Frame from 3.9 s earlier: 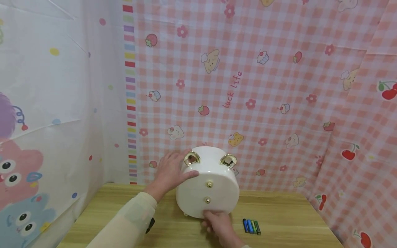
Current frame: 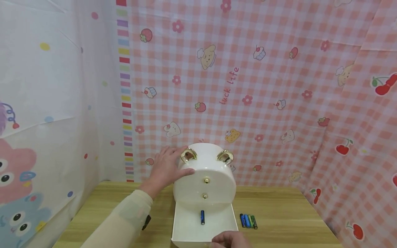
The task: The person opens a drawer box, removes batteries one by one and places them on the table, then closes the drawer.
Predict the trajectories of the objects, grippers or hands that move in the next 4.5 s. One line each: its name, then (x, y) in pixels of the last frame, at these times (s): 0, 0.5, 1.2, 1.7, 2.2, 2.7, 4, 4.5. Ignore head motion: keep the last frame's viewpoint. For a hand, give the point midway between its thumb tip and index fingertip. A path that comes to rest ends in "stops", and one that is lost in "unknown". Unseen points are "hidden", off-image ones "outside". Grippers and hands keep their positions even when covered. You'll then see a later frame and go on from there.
blue and black battery: (202, 217) (202, 217) hidden hidden (205, 227) (210, 227) (266, 200) (261, 219)
right hand: (210, 237) (207, 220) (202, 216) (198, 218) (207, 225) (211, 225) (258, 195) (254, 214)

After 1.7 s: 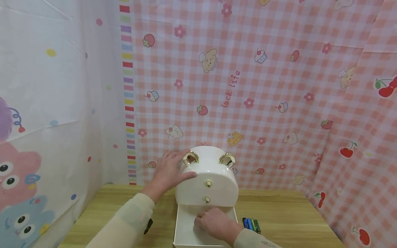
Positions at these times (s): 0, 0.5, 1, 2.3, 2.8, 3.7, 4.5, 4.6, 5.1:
blue and black battery: hidden (208, 231) (212, 230) (269, 203) (264, 223) (261, 225) stops
right hand: (201, 221) (209, 228) (213, 229) (261, 198) (256, 218) (255, 220) (254, 220) (254, 220) (252, 214)

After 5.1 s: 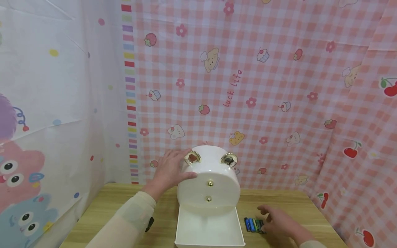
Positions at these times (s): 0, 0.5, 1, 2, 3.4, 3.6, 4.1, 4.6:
right hand: (254, 214) (224, 218) (206, 231) (201, 239) (205, 237) (205, 237) stops

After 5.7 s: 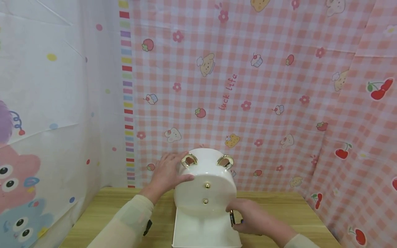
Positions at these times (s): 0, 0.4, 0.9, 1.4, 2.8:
black and gold battery: (232, 218) (248, 217) (266, 221) (266, 227) (262, 227)
right hand: (227, 215) (242, 213) (259, 216) (260, 220) (256, 222)

